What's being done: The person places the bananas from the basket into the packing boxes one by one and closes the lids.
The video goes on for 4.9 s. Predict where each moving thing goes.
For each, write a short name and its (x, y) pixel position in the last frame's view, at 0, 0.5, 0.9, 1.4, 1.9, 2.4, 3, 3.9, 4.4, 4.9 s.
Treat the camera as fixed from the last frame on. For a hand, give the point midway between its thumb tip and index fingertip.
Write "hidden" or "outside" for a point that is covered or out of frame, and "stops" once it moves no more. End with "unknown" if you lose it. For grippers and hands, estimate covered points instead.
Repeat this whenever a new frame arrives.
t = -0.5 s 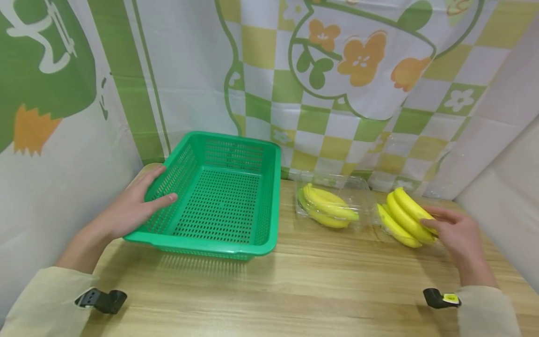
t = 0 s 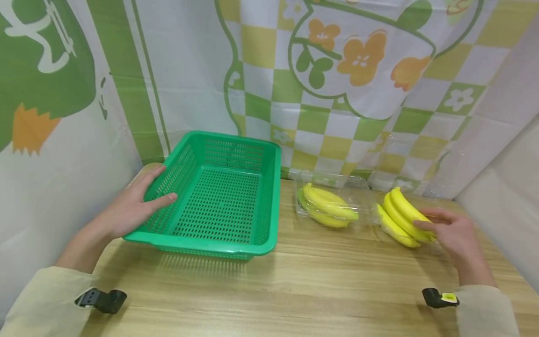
right hand: (403, 213) (406, 207) (409, 205) (417, 199) (430, 184) (450, 168) (452, 163) (451, 158) (454, 155) (462, 162)

